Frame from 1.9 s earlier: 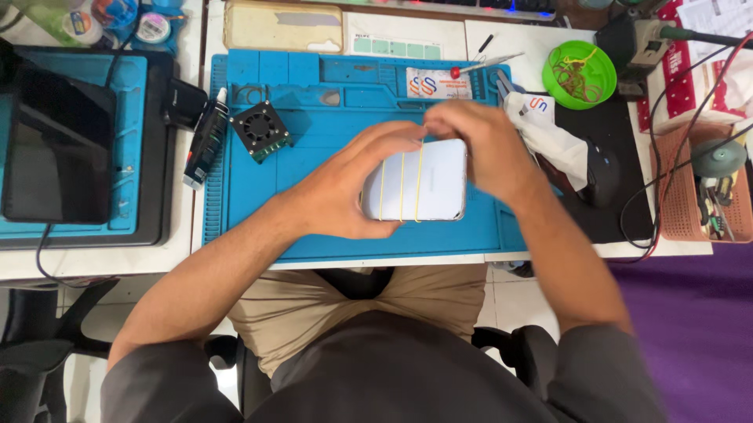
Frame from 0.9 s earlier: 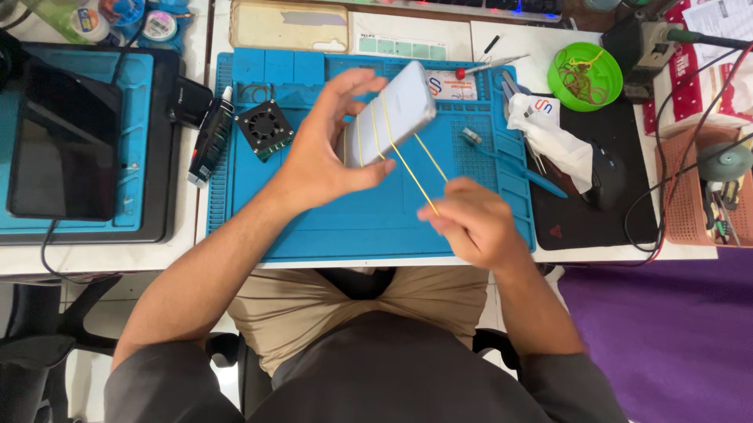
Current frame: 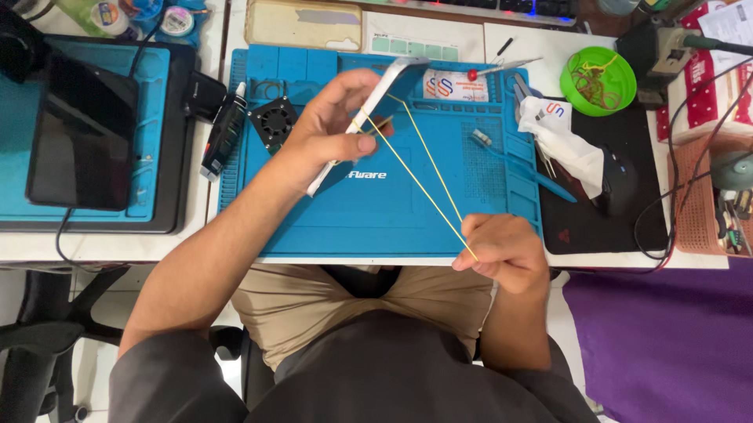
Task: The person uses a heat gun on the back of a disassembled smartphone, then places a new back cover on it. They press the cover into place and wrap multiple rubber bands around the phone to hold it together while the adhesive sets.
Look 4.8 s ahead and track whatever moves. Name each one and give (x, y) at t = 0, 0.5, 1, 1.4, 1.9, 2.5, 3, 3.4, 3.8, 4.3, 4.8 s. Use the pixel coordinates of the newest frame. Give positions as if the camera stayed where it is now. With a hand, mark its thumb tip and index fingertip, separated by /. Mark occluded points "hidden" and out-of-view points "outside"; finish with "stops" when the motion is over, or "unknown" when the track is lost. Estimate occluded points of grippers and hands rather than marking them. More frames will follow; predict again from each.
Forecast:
light blue smartphone: (362, 127) (371, 194) (371, 134) (371, 133) (371, 143) (355, 143) (374, 162) (375, 140) (378, 138) (384, 154) (377, 159)
yellow rubber band: (426, 186) (450, 167) (412, 138) (424, 156) (442, 186) (444, 166) (434, 161) (428, 133) (426, 123) (430, 147) (423, 159)
left hand: (370, 147)/(381, 82) (354, 231)/(394, 193) (378, 167)/(388, 72) (385, 166)/(389, 80) (374, 174)/(406, 94) (347, 188)/(409, 108) (378, 201)/(409, 122) (380, 177)/(395, 88) (383, 175)/(397, 87) (388, 191)/(415, 109) (378, 199)/(419, 123)
right hand: (472, 268)/(461, 261) (537, 120)/(445, 131) (426, 181)/(415, 170) (457, 211)/(453, 225) (510, 300)/(477, 267) (594, 195)/(505, 145) (446, 201)/(431, 162) (437, 172)/(455, 151) (440, 160)/(466, 135) (450, 184)/(440, 101) (441, 174)/(435, 112)

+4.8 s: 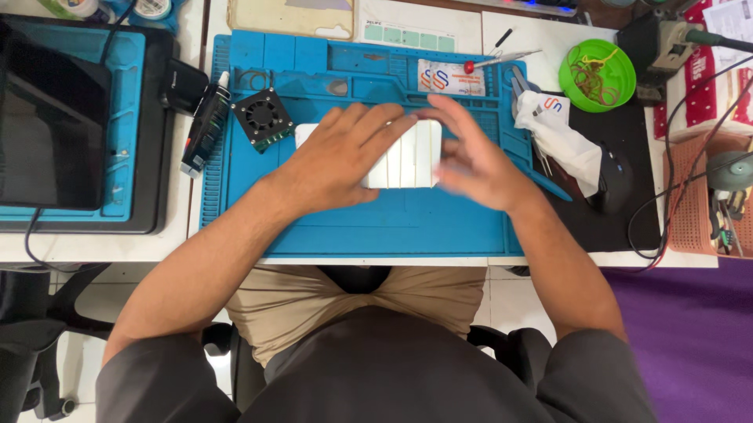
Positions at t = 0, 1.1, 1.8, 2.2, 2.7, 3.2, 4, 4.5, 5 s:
light blue smartphone: (369, 154) (360, 111) (365, 107) (367, 109) (376, 126) (362, 111) (371, 125) (357, 109) (362, 115)
yellow rubber band: (416, 155) (339, 167) (342, 161) (344, 165) (347, 179) (336, 166) (341, 178) (329, 164) (346, 166)
yellow rubber band: (598, 61) hidden (619, 38) (549, 56) (430, 121) (416, 101) (416, 124) (436, 121) (436, 120)
left hand: (370, 195)/(414, 118) (353, 94)/(384, 112) (355, 87)/(392, 112) (357, 92)/(399, 107) (363, 103)/(404, 130) (348, 86)/(385, 107) (353, 100)/(399, 124) (338, 85)/(392, 103) (358, 90)/(387, 89)
right hand: (435, 170)/(430, 106) (585, 61)/(578, 49) (620, 40)/(634, 27) (552, 49)/(560, 37) (424, 100)/(429, 84) (433, 94)/(438, 79) (428, 104)/(435, 84) (441, 110)/(447, 94) (438, 109)/(446, 92)

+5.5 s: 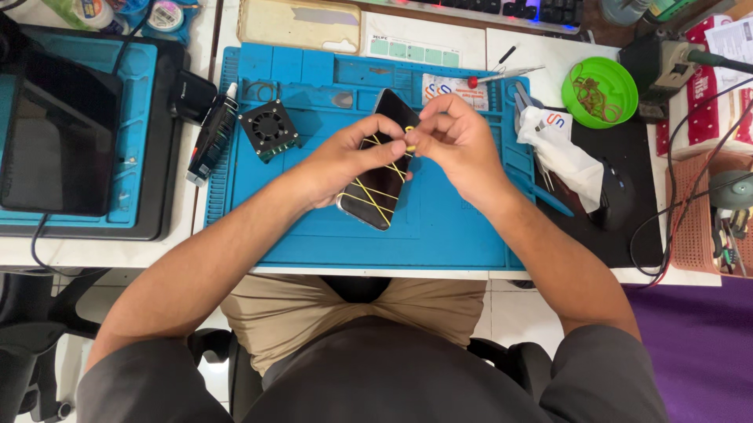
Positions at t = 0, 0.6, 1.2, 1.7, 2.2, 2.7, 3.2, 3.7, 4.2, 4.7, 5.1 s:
light blue smartphone: (379, 160) (376, 163) (375, 159) (378, 149) (380, 147) (373, 129) (388, 156) (386, 150) (371, 142) (369, 199) (373, 167)
yellow rubber band: (369, 200) (362, 204) (361, 200) (358, 195) (344, 193) hidden hidden hidden (330, 191) (301, 218) (309, 216)
yellow rubber band: (409, 141) (404, 152) (403, 143) (454, 117) (441, 144) (420, 154) (418, 158) (421, 167) (437, 184) (467, 210) (433, 172)
left hand: (398, 141)/(403, 140) (405, 152)/(406, 157) (393, 140)/(399, 145) (370, 117)/(385, 79) (371, 120)/(407, 103) (398, 161)/(372, 70) (404, 203)/(401, 105) (405, 194)/(393, 90) (379, 152)/(378, 74) (338, 220)/(411, 151) (392, 209)/(409, 134)
right hand: (412, 137)/(423, 119) (407, 142)/(420, 124) (419, 135)/(426, 119) (486, 119)/(473, 68) (456, 113)/(435, 79) (458, 195)/(447, 156) (440, 182)/(427, 165) (446, 204)/(430, 202) (474, 256)/(467, 249) (576, 205)/(469, 171) (450, 214)/(424, 181)

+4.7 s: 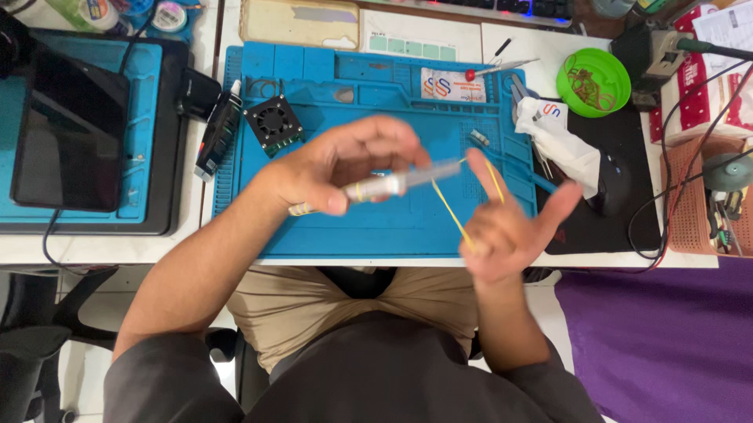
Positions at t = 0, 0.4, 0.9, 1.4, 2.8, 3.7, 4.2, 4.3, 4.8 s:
light blue smartphone: (374, 188) (376, 160) (381, 145) (373, 135) (374, 210) (377, 162) (362, 125) (367, 132) (365, 130)
yellow rubber band: (308, 208) (315, 207) (323, 206) (330, 205) (312, 220) hidden hidden hidden hidden
yellow rubber band: (468, 200) (434, 163) (430, 145) (431, 153) (465, 180) (437, 147) (421, 112) (426, 107) (424, 102)
left hand: (345, 207)/(414, 141) (395, 201)/(410, 126) (400, 182)/(407, 96) (394, 167)/(399, 92) (371, 244)/(429, 193) (392, 199)/(423, 133) (384, 159)/(392, 82) (385, 165)/(400, 91) (386, 163)/(397, 89)
right hand: (575, 191)/(469, 161) (452, 203)/(425, 173) (448, 181)/(435, 185) (459, 209)/(458, 213) (580, 130)/(464, 145) (456, 145)/(469, 107) (440, 148)/(448, 116) (438, 136)/(448, 106) (441, 132)/(451, 97)

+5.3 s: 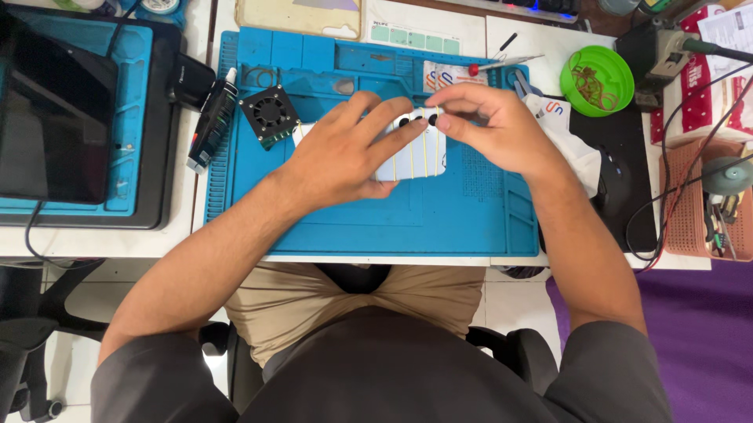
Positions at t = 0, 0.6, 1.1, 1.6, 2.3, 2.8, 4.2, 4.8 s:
light blue smartphone: (372, 149) (377, 154) (383, 154) (386, 138) (388, 137) (378, 132) (343, 82) (356, 87)
yellow rubber band: hidden hidden hidden (373, 177) (374, 174) (370, 175) (371, 133) (385, 138)
yellow rubber band: (426, 150) (429, 155) (431, 148) (395, 111) (401, 106) (385, 97) (324, 38) (329, 40)
tan rubber band: hidden hidden hidden hidden (583, 71) (575, 78) (361, 76) (365, 89)
left hand: (383, 185)/(422, 121) (394, 190)/(424, 115) (401, 189)/(418, 104) (387, 125)/(385, 93) (408, 114)/(391, 98) (395, 99)/(389, 79) (300, 14)/(298, 1) (300, 18)/(313, 4)
right hand: (439, 123)/(430, 103) (441, 149)/(436, 109) (432, 186)/(428, 113) (417, 130)/(422, 94) (586, 64)/(590, 53) (581, 66)/(583, 76) (412, 138)/(413, 137) (400, 129)/(393, 121)

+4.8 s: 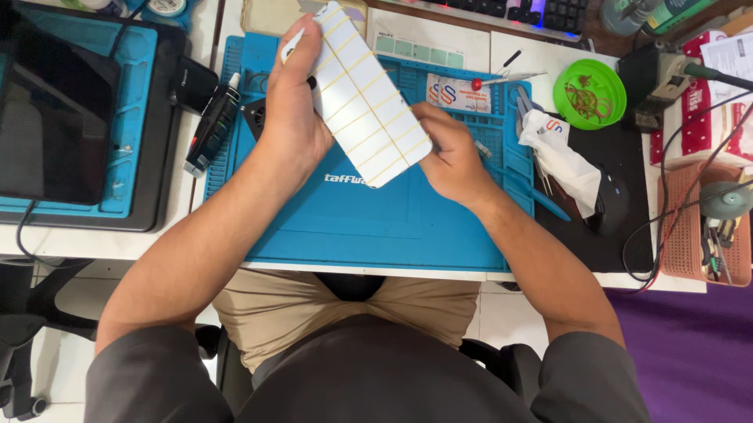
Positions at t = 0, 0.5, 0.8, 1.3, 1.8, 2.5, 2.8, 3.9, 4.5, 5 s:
light blue smartphone: (359, 96) (347, 98) (349, 116) (364, 133) (372, 135) (372, 135) (372, 135) (384, 143) (387, 145) (394, 146)
yellow rubber band: (386, 148) (374, 155) (364, 171) (369, 180) (372, 182) (373, 182) (373, 183) (378, 185) stops
yellow rubber band: (334, 49) (324, 50) (340, 72) (365, 92) (375, 93) (376, 94) (376, 94) (391, 105) (394, 110) (402, 112)
tan rubber band: (367, 99) (354, 105) (357, 122) (371, 135) (379, 139) (379, 139) (380, 139) (391, 146) (394, 148) (399, 149)
dark brown rubber band: hidden hidden hidden hidden hidden hidden hidden (586, 107) (581, 98) (642, 74)
left hand: (306, 27)/(319, 13) (315, 29)/(304, 18) (341, 57)/(326, 37) (373, 86)/(361, 64) (386, 92)/(377, 68) (388, 94)/(378, 69) (387, 93)/(378, 69) (404, 108)/(396, 83) (408, 114)/(400, 87) (415, 115)/(408, 88)
right hand: (401, 140)/(395, 132) (398, 143)/(391, 129) (569, 76)/(572, 67) (598, 102)/(597, 92) (657, 77)/(669, 54) (639, 79)/(650, 64) (630, 93)/(630, 72) (594, 112)/(590, 98) (582, 98)/(589, 93) (652, 67)/(657, 64)

